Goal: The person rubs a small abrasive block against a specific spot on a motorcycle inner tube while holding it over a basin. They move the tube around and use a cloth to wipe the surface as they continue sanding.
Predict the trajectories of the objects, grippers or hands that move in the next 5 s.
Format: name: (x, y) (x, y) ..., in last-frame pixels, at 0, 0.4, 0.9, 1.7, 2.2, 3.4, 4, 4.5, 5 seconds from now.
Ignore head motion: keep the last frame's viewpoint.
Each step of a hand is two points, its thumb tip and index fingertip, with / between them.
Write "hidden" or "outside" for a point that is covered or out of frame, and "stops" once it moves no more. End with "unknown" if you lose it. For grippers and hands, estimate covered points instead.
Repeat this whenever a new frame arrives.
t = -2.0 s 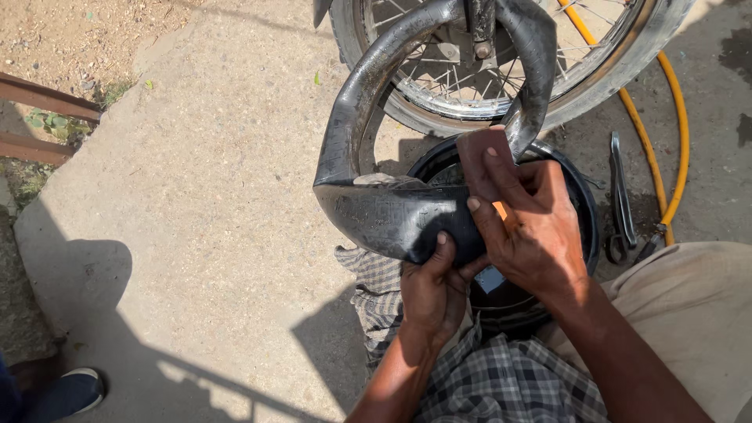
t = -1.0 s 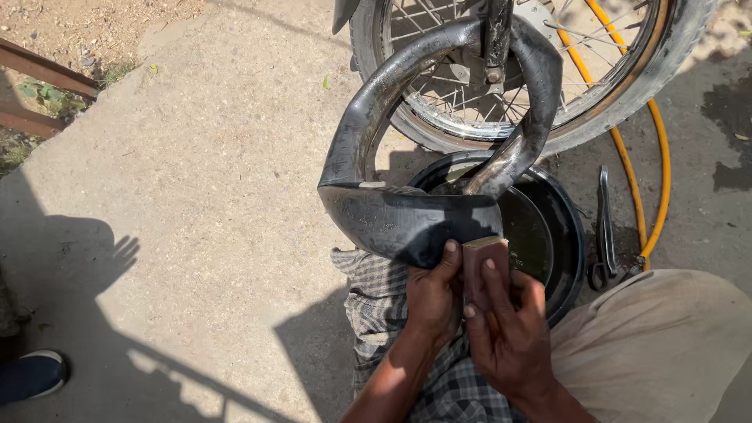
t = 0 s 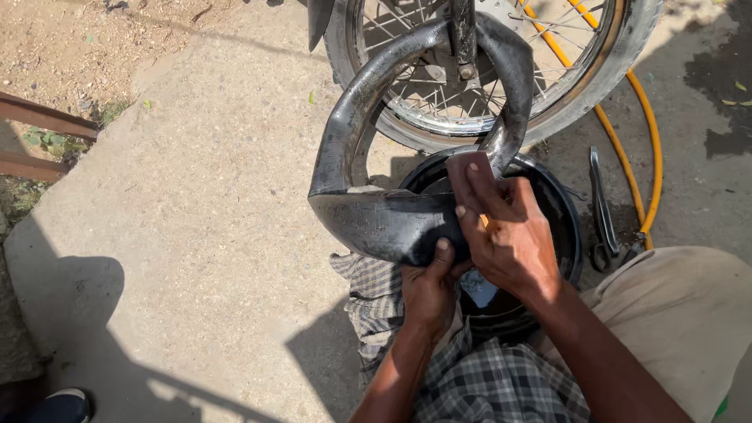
black rubber inner tube: (388, 226) (395, 219) (397, 239) (407, 232) (413, 243) (409, 248) (409, 236) (410, 238) (413, 251)
reddish-brown sanding block: (475, 197) (487, 207) (492, 212) (514, 268) (523, 276) (517, 282) (497, 257) (504, 221) (520, 216)
left hand: (447, 248)/(456, 235) (464, 247)/(475, 239) (445, 252)/(452, 236) (470, 272)/(462, 242) (479, 274)/(470, 244) (477, 278)/(471, 250) (486, 289)/(487, 265) (485, 282)/(485, 258) (483, 283)/(479, 259)
right hand: (469, 225)/(475, 184) (477, 234)/(484, 189) (488, 244)/(488, 206) (514, 301)/(525, 255) (508, 276)/(520, 231) (504, 282)/(515, 237) (486, 272)/(497, 227) (492, 246)/(492, 206) (506, 236)/(524, 190)

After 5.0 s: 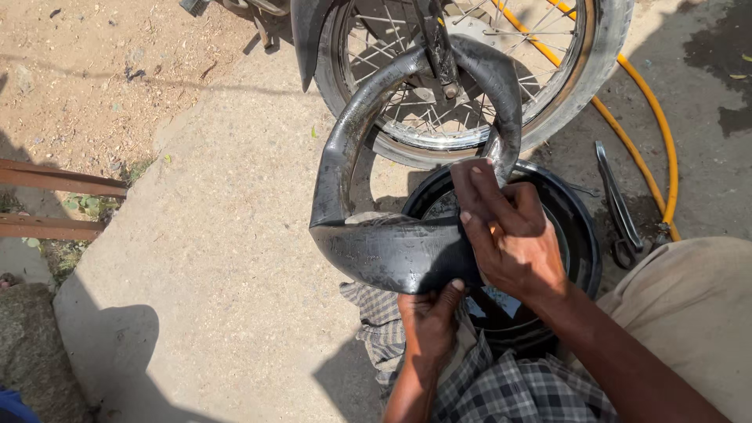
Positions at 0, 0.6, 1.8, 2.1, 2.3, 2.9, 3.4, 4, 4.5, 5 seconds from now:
black rubber inner tube: (388, 255) (387, 235) (376, 231) (379, 234) (374, 225) (384, 242) (378, 226) (375, 247) (381, 241) (387, 235)
reddish-brown sanding block: (478, 206) (474, 282) (475, 245) (472, 256) (461, 220) (485, 259) (478, 259) (465, 207) (479, 251) (514, 237)
left hand: (459, 277)/(452, 254) (463, 276)/(472, 264) (407, 241)/(431, 233) (419, 246)/(436, 238) (434, 244)/(439, 233) (434, 241)/(442, 223) (443, 250)/(448, 233) (436, 248)/(440, 232) (440, 247)/(442, 231) (438, 274)/(431, 250)
right hand: (469, 226)/(476, 180) (471, 285)/(474, 240) (471, 246)/(475, 201) (462, 274)/(466, 226) (451, 245)/(454, 202) (470, 255)/(477, 211) (457, 269)/(461, 224) (457, 221)/(462, 179) (467, 249)/(471, 208) (503, 225)/(509, 189)

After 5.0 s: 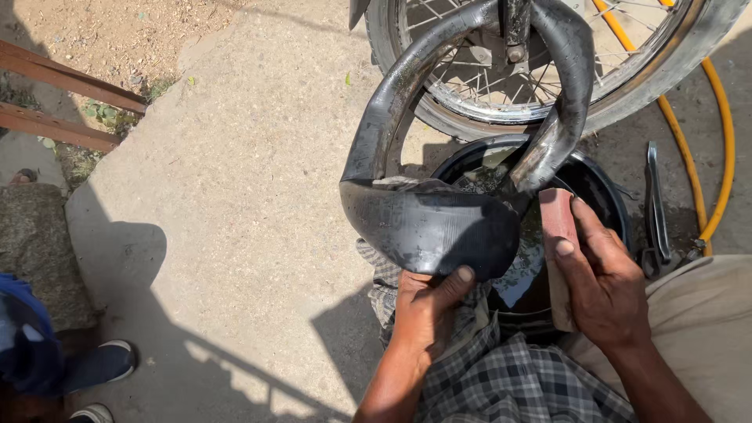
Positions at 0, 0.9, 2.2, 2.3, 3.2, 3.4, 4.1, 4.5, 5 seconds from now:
black rubber inner tube: (419, 227) (423, 224) (424, 213) (417, 205) (414, 229) (410, 213) (417, 223) (415, 220) (406, 217)
reddish-brown sanding block: (560, 253) (530, 270) (508, 281) (510, 232) (517, 206) (508, 269) (519, 281) (513, 284) (507, 246)
left hand: (470, 280)/(465, 251) (482, 279)/(470, 275) (488, 260)/(493, 250) (489, 261)/(492, 255) (480, 261)/(477, 236) (484, 264)/(487, 244) (488, 259)/(495, 248) (488, 260)/(499, 251) (489, 271)/(500, 271)
right hand: (552, 238)/(565, 197) (531, 275)/(540, 227) (495, 286)/(507, 239) (501, 253)/(511, 209) (506, 227)/(521, 182) (488, 281)/(498, 236) (509, 270)/(524, 221) (503, 269)/(517, 223) (500, 252)/(510, 208)

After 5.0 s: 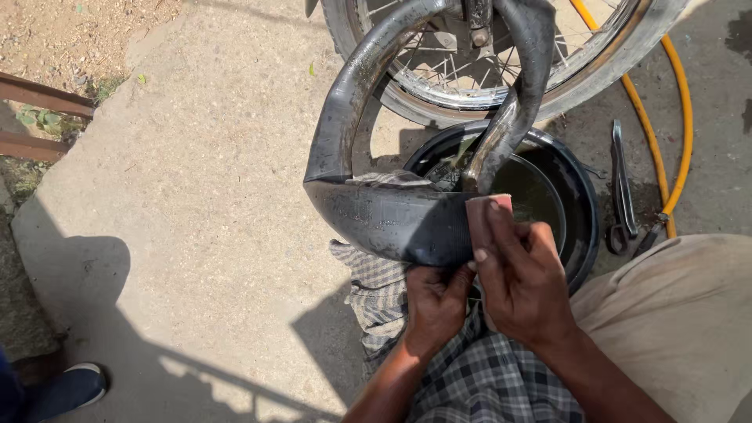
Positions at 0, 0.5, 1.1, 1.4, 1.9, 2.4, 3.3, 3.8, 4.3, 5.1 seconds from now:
black rubber inner tube: (388, 222) (386, 241) (385, 226) (396, 236) (392, 222) (386, 241) (407, 217) (406, 214) (408, 215) (397, 207)
reddish-brown sanding block: (491, 247) (490, 204) (498, 273) (502, 296) (497, 261) (485, 207) (523, 249) (521, 257) (515, 260) (478, 232)
left hand: (475, 271)/(486, 270) (468, 267)/(477, 267) (480, 280)/(489, 277) (475, 276)/(485, 270) (476, 279)/(483, 276) (477, 288)/(483, 291) (426, 242)/(458, 232) (421, 241)/(457, 232) (467, 257)/(467, 248) (463, 255)/(470, 254)
right hand: (485, 254)/(492, 209) (488, 223)/(496, 178) (484, 273)/(497, 226) (499, 273)/(512, 227) (481, 257)/(485, 217) (483, 223)/(478, 198) (523, 245)/(528, 198) (527, 258)/(528, 209) (520, 257)/(522, 211) (468, 259)/(478, 210)

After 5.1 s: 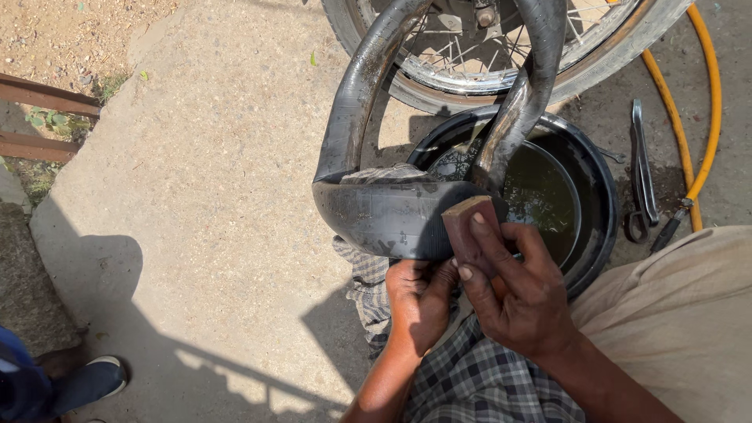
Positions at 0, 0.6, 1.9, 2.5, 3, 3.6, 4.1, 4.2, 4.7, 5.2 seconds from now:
black rubber inner tube: (394, 217) (405, 250) (399, 226) (402, 240) (398, 218) (409, 228) (393, 226) (391, 239) (401, 255) (407, 228)
reddish-brown sanding block: (479, 250) (513, 308) (489, 240) (494, 317) (494, 242) (510, 305) (489, 265) (481, 215) (507, 260) (502, 312)
left hand: (464, 271)/(472, 270) (468, 267)/(472, 258) (472, 282)/(480, 279) (469, 283)/(476, 281) (472, 276)/(477, 282) (471, 273)/(477, 280) (464, 279)/(471, 283) (470, 283)/(476, 291) (460, 278)/(464, 267) (471, 282)/(477, 297)
right hand: (468, 278)/(480, 226) (506, 281)/(514, 233) (492, 253)/(499, 211) (490, 294)/(497, 247) (493, 248)/(499, 206) (500, 286)/(508, 240) (481, 267)/(485, 222) (482, 237)/(489, 192) (494, 256)/(505, 206) (505, 290)/(511, 244)

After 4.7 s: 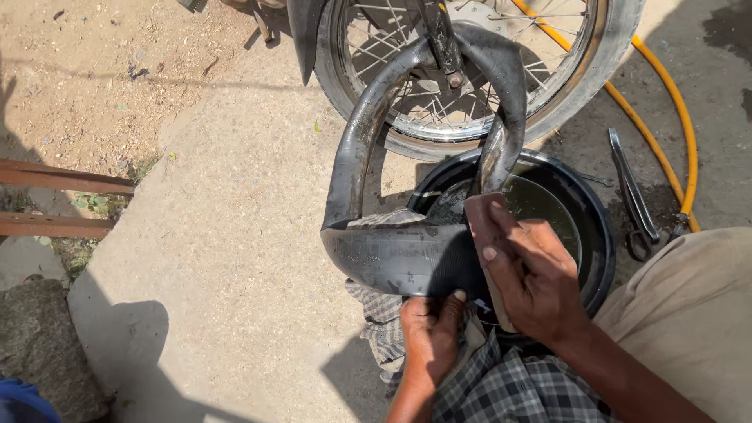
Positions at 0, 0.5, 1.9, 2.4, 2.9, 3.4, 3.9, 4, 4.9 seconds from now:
black rubber inner tube: (399, 258) (405, 236) (396, 257) (405, 243) (399, 233) (400, 231) (400, 240) (410, 246) (396, 248)
reddish-brown sanding block: (492, 254) (492, 302) (489, 244) (482, 300) (483, 299) (478, 253) (476, 234) (506, 269) (476, 293)
left hand: (454, 277)/(457, 267) (466, 283)/(472, 297) (451, 273)/(454, 273) (458, 280)/(464, 283) (460, 284)/(465, 285) (465, 287)/(472, 296) (467, 281)/(473, 293) (463, 282)/(470, 279) (459, 290)/(463, 290)
right hand: (480, 251)/(487, 207) (492, 281)/(495, 240) (479, 252)/(487, 211) (474, 291)/(481, 246) (471, 296)/(477, 250) (479, 257)/(486, 216) (474, 251)/(478, 223) (485, 266)/(494, 227) (473, 290)/(476, 246)

